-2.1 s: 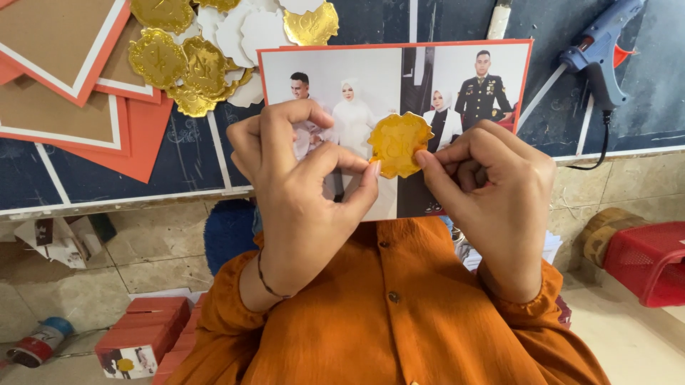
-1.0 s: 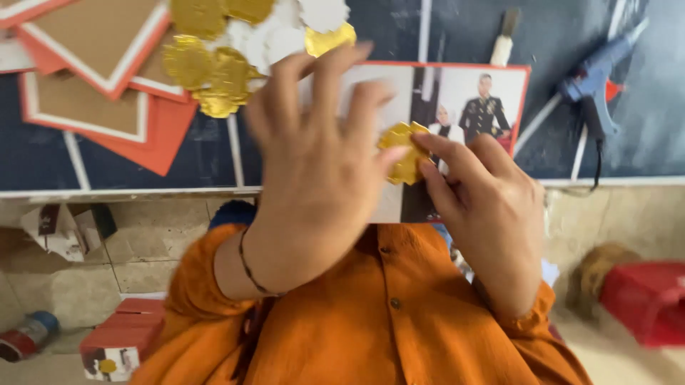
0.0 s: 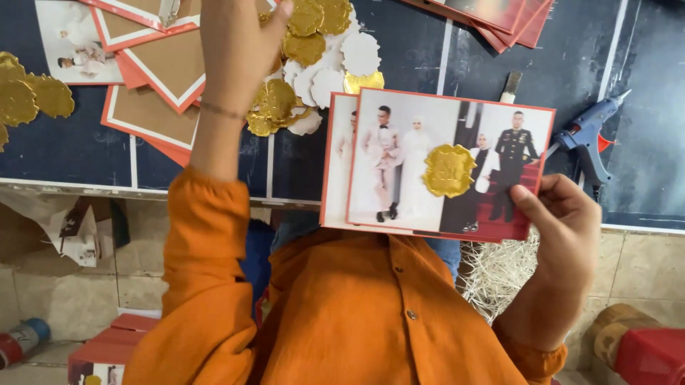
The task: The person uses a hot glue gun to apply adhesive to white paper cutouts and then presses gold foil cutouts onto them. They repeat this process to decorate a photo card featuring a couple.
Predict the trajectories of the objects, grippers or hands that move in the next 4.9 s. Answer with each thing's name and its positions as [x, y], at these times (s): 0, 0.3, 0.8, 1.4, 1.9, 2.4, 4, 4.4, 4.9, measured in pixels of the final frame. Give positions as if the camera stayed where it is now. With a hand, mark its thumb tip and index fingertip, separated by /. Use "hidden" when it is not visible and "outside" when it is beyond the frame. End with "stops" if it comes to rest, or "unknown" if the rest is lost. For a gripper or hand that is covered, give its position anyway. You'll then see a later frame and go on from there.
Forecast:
gold foil cutout: [448, 171] [507, 122] hidden hidden hidden hidden hidden hidden hidden
red-bordered couple photo card: [449, 166] [507, 113] [479, 19] [479, 19] [479, 19] [479, 19] [479, 19] hidden hidden
blue hot glue gun: [589, 127] [589, 127] [589, 127] [648, 157] outside [680, 221] hidden [630, 211] [588, 215]
gold foil cutout: [305, 16] [305, 16] [305, 16] [305, 16] [305, 16] [305, 16] [272, 60] [434, 189] [488, 215]
left hand: outside [313, 11]/outside [350, 98]/[343, 85] [584, 269]/[605, 212] [615, 275]/[591, 262] [612, 267]/[587, 270] [264, 61]/[241, 67] [413, 182]/[408, 172] [482, 206]/[501, 197]
right hand: [518, 191]/[522, 192] [591, 129]/[593, 161] [632, 128]/[640, 111] [621, 188]/[653, 172] [646, 225]/[666, 233] [648, 215]/[659, 226] unknown

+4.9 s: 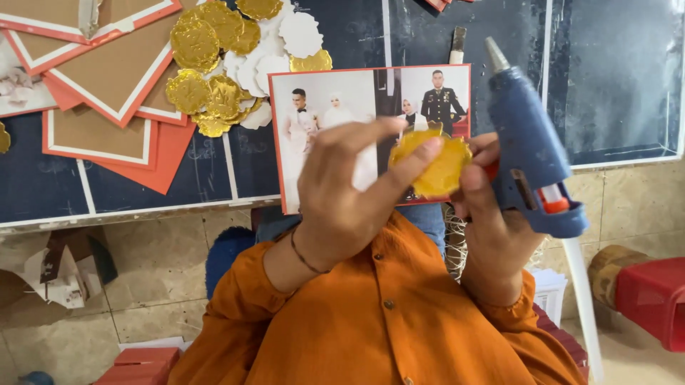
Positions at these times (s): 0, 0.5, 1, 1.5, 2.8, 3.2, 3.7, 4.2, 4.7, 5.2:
blue hot glue gun: [530, 144] [473, 195] [475, 190] [471, 189] [500, 61] [523, 85] [504, 82] [523, 173] [455, 187] [453, 181]
gold foil cutout: [430, 164] [379, 123] [375, 127] [376, 127] [495, 245] [509, 224] [508, 217] [363, 121] [354, 121] [352, 116]
left hand: [422, 154]/[432, 138] [357, 142]/[368, 141] [355, 145]/[362, 146] [357, 144]/[359, 145] [469, 234]/[477, 234] [481, 215]/[480, 230] [477, 210]/[480, 217] [345, 138]/[345, 150] [336, 138]/[333, 150] [332, 133]/[330, 139]
right hand: [471, 168]/[475, 173] [442, 212]/[443, 187] [441, 202]/[463, 191] [437, 197]/[470, 207] [467, 80]/[498, 69] [485, 91]/[515, 80] [478, 92]/[505, 80] [494, 185]/[496, 162] [419, 199]/[460, 192] [415, 189]/[463, 192]

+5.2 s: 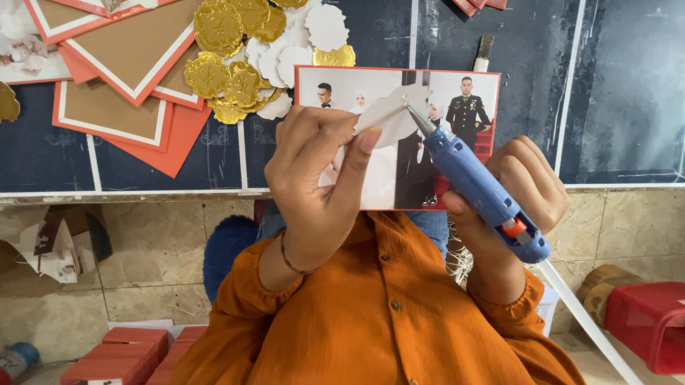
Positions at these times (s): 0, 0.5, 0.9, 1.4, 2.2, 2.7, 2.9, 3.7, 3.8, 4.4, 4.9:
blue hot glue gun: [483, 190] [478, 192] [493, 174] [571, 96] [589, 118] [568, 116] [557, 104] [500, 178] [487, 180] stops
gold foil cutout: [392, 115] [386, 107] [368, 100] [515, 250] [507, 250] [505, 241] [504, 237] [376, 109] [375, 112] stops
left hand: [368, 130]/[362, 137] [361, 126]/[354, 133] [348, 121]/[345, 133] [489, 239]/[494, 242] [482, 234]/[487, 241] [480, 230]/[476, 240] [480, 226]/[463, 246] [354, 131]/[351, 145] [356, 133]/[351, 143] [360, 135]/[350, 149] [357, 134]/[349, 140]
right hand: [446, 196]/[489, 203] [439, 196]/[488, 207] [459, 178]/[485, 175] [520, 103]/[561, 93] [532, 125]/[577, 111] [516, 129]/[560, 107] [511, 124]/[552, 98] [471, 193]/[476, 174] [458, 196]/[475, 179] [449, 192]/[479, 180] [449, 192]/[482, 187]

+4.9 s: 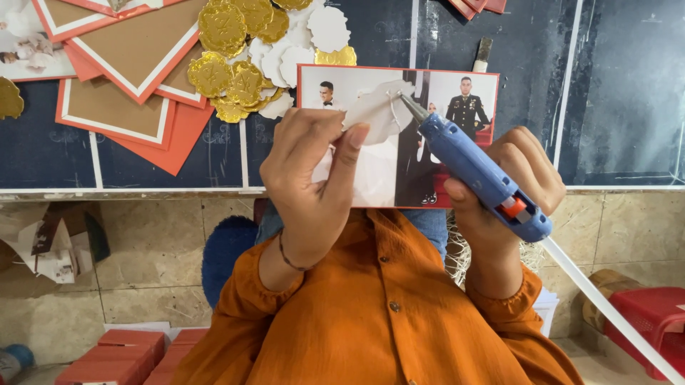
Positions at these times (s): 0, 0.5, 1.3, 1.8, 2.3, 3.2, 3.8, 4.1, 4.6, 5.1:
blue hot glue gun: [482, 174] [475, 178] [492, 179] [480, 172] [477, 175] [521, 80] [544, 111] [558, 121] [556, 115] [535, 63]
gold foil cutout: [379, 111] [366, 101] [370, 104] [372, 107] [370, 104] [498, 243] [506, 259] [498, 254] [492, 247] [488, 220]
left hand: [359, 128]/[351, 135] [347, 122]/[342, 129] [350, 122]/[345, 137] [353, 127]/[348, 136] [350, 121]/[344, 133] [476, 224]/[485, 232] [482, 242]/[490, 242] [478, 237]/[480, 239] [472, 231]/[477, 241] [466, 210]/[474, 217]
right hand: [449, 187]/[481, 183] [440, 184]/[483, 193] [455, 194]/[486, 174] [441, 180]/[483, 177] [440, 183]/[487, 186] [492, 79]/[534, 88] [510, 112]/[544, 113] [518, 120]/[554, 119] [501, 122]/[555, 110] [509, 95]/[530, 69]

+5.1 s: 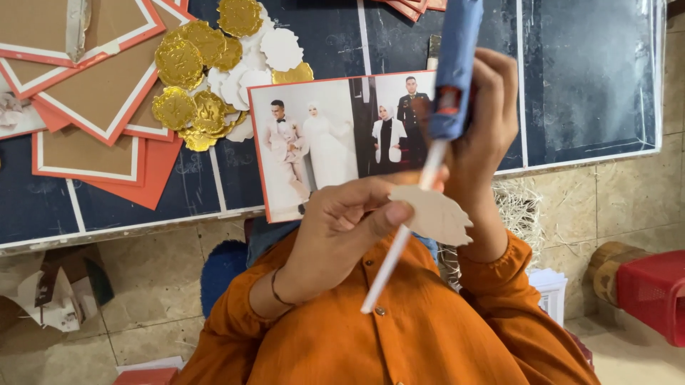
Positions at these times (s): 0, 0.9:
blue hot glue gun: [457, 59] [472, 62]
gold foil cutout: [431, 214] [346, 179]
left hand: [406, 207]/[421, 213] [325, 179]/[341, 184]
right hand: [438, 92]/[456, 64] [531, 74]/[427, 82]

